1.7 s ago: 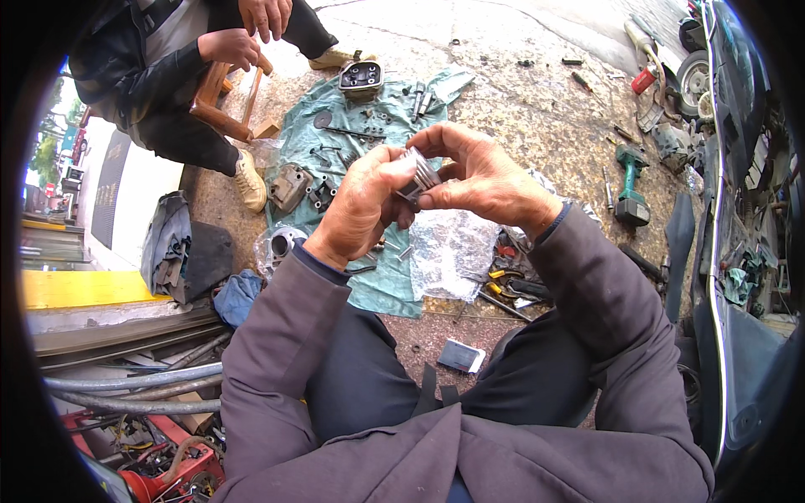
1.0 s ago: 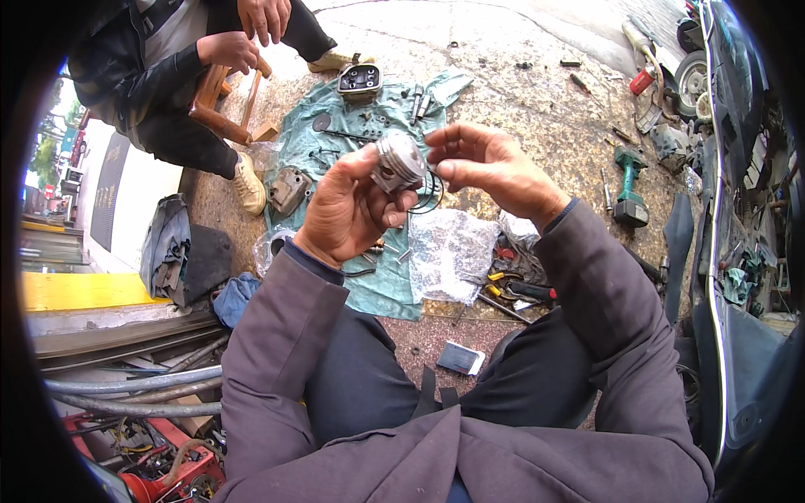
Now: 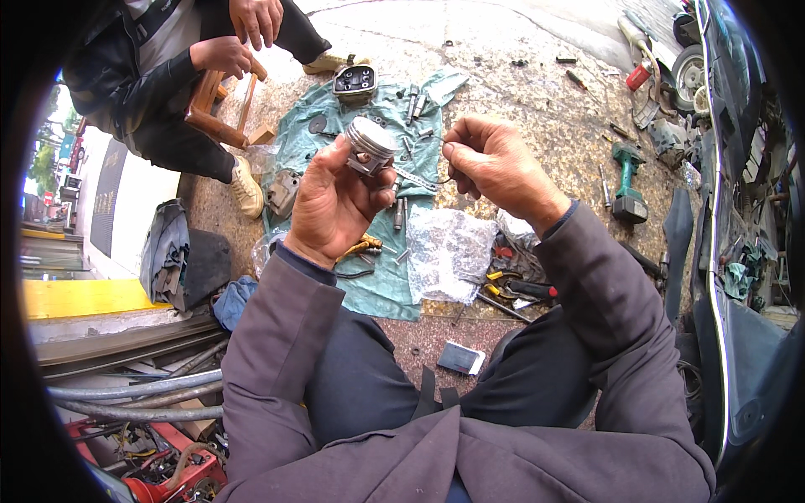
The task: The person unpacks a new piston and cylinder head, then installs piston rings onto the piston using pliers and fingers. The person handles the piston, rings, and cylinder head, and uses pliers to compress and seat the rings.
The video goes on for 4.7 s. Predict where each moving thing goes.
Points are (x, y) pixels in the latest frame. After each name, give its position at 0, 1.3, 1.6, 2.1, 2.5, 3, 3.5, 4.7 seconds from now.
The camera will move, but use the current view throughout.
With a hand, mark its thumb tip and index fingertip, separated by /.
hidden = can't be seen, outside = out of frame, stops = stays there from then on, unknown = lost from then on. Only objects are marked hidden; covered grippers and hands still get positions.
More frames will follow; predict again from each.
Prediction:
silver engine piston: (370, 146) (398, 150) (397, 154) (404, 161) (403, 162) (406, 160) (390, 146) (377, 166)
thin metal piston ring: (428, 162) (410, 151) (408, 150) (411, 172) (409, 157) (411, 150) (392, 137) (379, 164)
left hand: (332, 138)/(375, 137) (389, 159)/(387, 133) (399, 164)/(393, 133) (381, 145)/(411, 140) (370, 140)/(411, 150) (378, 140)/(408, 145) (373, 141)/(378, 123) (344, 146)/(382, 133)
right hand: (442, 149)/(444, 159) (428, 163)/(432, 155) (433, 166)/(434, 159) (438, 171)/(426, 160) (434, 177)/(436, 164) (418, 176)/(431, 149) (406, 172)/(414, 136) (385, 196)/(382, 160)

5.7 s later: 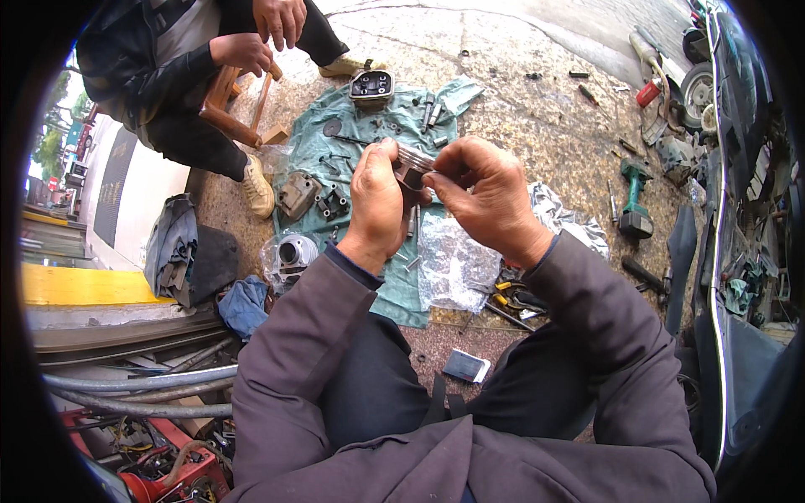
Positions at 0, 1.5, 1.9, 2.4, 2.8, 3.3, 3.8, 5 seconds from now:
silver engine piston: (413, 167) (424, 172) (431, 170) (439, 179) (445, 172) (409, 160) (405, 162) (408, 152)
thin metal piston ring: (416, 160) (430, 165) (437, 164) hidden hidden hidden hidden hidden
left hand: (381, 144)/(409, 150) (404, 143)/(419, 157) (410, 143)/(425, 158) (426, 145)/(448, 157) (465, 204)/(448, 152) (362, 158)/(425, 146) (371, 164)/(420, 141) (384, 146)/(416, 132)
right hand: (428, 182)/(441, 170) (447, 174)/(447, 167) (452, 173)/(450, 163) (452, 194)/(432, 152) (459, 184)/(447, 146) (448, 169)/(440, 172) (466, 162)/(458, 164) (449, 160)/(444, 165)

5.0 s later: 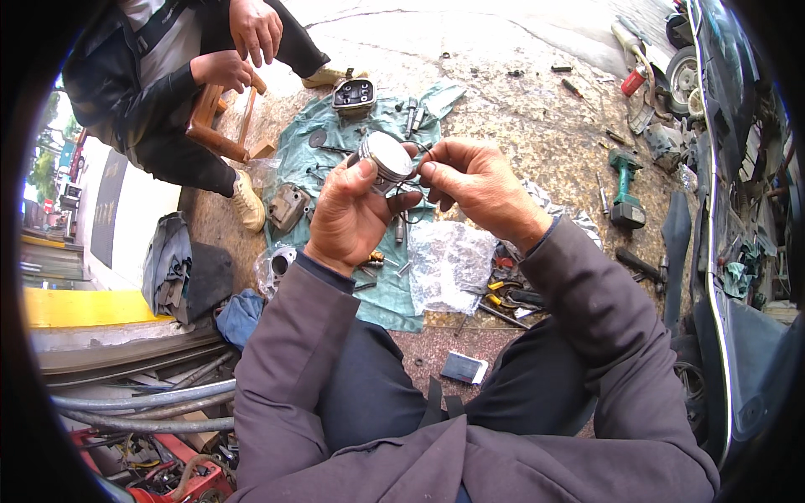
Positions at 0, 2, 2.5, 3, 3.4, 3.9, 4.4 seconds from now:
silver engine piston: (382, 161) (414, 186) (414, 182) (406, 175) (401, 169) (394, 172) (388, 177)
thin dark piston ring: (410, 166) (434, 175) (419, 162) (402, 159) (400, 158) (397, 163) (391, 172)
silver-edged piston ring: (406, 204) (406, 244) (408, 240) (405, 235) (403, 228) (398, 225) (395, 224)
left hand: (357, 157)/(390, 140) (392, 158)/(421, 172) (398, 168)/(410, 168) (379, 155)/(407, 164) (394, 159)/(400, 154) (372, 153)/(384, 150) (356, 148)/(374, 156)
right hand: (426, 165)/(422, 171) (444, 154)/(433, 158) (434, 162)/(430, 139) (420, 186)/(418, 142) (414, 185)/(417, 145) (411, 191)/(408, 157) (403, 200)/(394, 161)

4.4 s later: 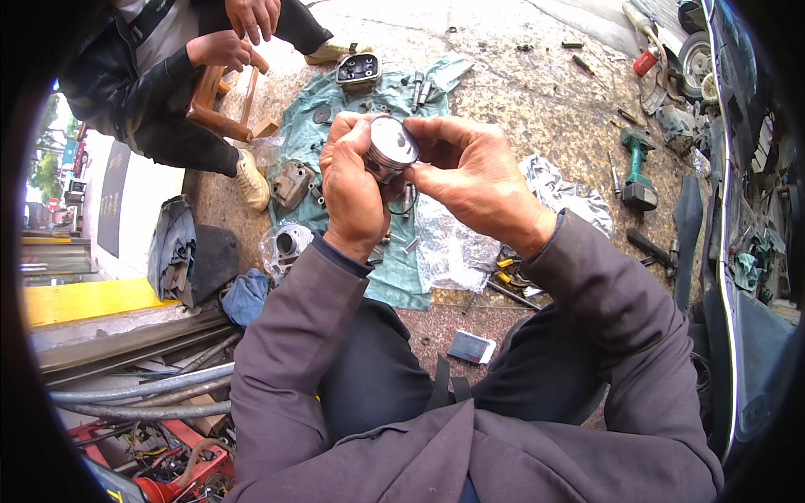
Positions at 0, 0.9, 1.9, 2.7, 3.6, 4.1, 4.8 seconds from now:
silver engine piston: (391, 147) (394, 153) (411, 148) (418, 141) (380, 118) (359, 118) (353, 120)
black piston ring: hidden hidden hidden hidden hidden (398, 173) (411, 156)
silver-edged piston ring: (399, 196) (398, 206) (406, 210) hidden (407, 182) (394, 178) (399, 167)
left hand: (356, 118)/(376, 126) (359, 127)/(396, 130) (388, 122)/(406, 139) (446, 170)/(411, 121) (380, 119)/(382, 114) (340, 113)/(360, 112) (330, 114)/(357, 114)
right hand: (407, 171)/(398, 131) (411, 174)/(402, 147) (427, 159)/(425, 133) (439, 149)/(423, 113) (435, 142)/(422, 124) (420, 159)/(420, 170) (432, 150)/(429, 162)

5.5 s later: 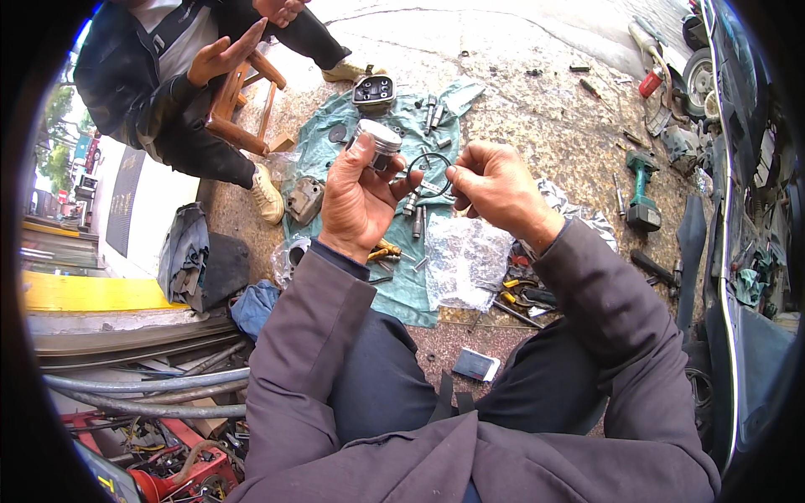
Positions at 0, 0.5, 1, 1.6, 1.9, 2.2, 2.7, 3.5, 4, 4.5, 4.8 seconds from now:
silver engine piston: (376, 145) (374, 147) (385, 155) (413, 171) (417, 174) (429, 183) (415, 172) (409, 175) (411, 179) (404, 174) (405, 174)
black piston ring: (430, 175) (439, 156) (439, 149) (442, 154) (438, 161) (437, 171) (421, 157) (413, 166) (415, 170) (408, 167) (408, 167)
left hand: (361, 136)/(377, 141) (340, 142)/(382, 134) (346, 139)/(396, 136) (385, 146)/(428, 158) (387, 147)/(432, 160) (407, 153)/(435, 172) (397, 151)/(417, 162) (389, 152)/(410, 167) (387, 149)/(413, 168) (377, 145)/(423, 163) (373, 144)/(413, 150)
right hand: (448, 172)/(454, 183) (458, 153)/(461, 162) (464, 145)/(461, 145) (464, 146)/(462, 146) (458, 152)/(455, 152) (450, 158)/(448, 156) (437, 178)/(440, 146) (431, 190)/(424, 156) (433, 194)/(426, 165) (431, 190)/(419, 157) (427, 188)/(411, 167)

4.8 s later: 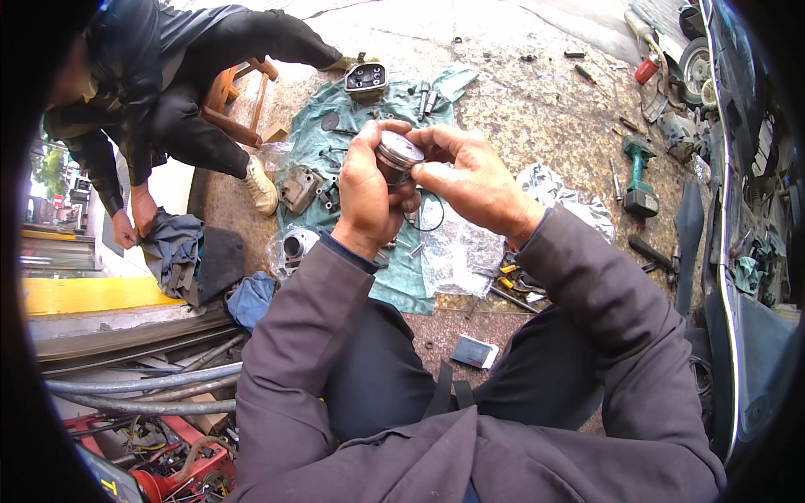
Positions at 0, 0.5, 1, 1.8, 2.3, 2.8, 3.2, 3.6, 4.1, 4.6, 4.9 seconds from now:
silver engine piston: (398, 156) (399, 159) (403, 162) (426, 176) (426, 176) (427, 148) (369, 122) (367, 123) stops
silver-edged piston ring: (424, 211) (423, 214) (425, 217) (430, 236) (428, 236) (416, 210) (405, 186) (408, 182) (410, 178) (418, 164) (423, 160)
left hand: (364, 127)/(405, 132) (370, 129)/(403, 142) (375, 129)/(409, 151) (402, 131)/(438, 161) (406, 130)/(434, 160) (454, 167)/(438, 121) (341, 118)/(381, 114) (340, 115)/(378, 114) (337, 117)/(378, 114) (336, 121)/(367, 119) (338, 120)/(369, 120)
right hand: (420, 170)/(404, 149) (420, 179)/(407, 161) (423, 183)/(413, 154) (432, 195)/(421, 153) (432, 198)/(420, 148) (437, 166)/(437, 141) (421, 171)/(425, 185) (432, 165)/(427, 174) (434, 174)/(431, 175) (440, 157)/(439, 158) (444, 154)/(443, 155)

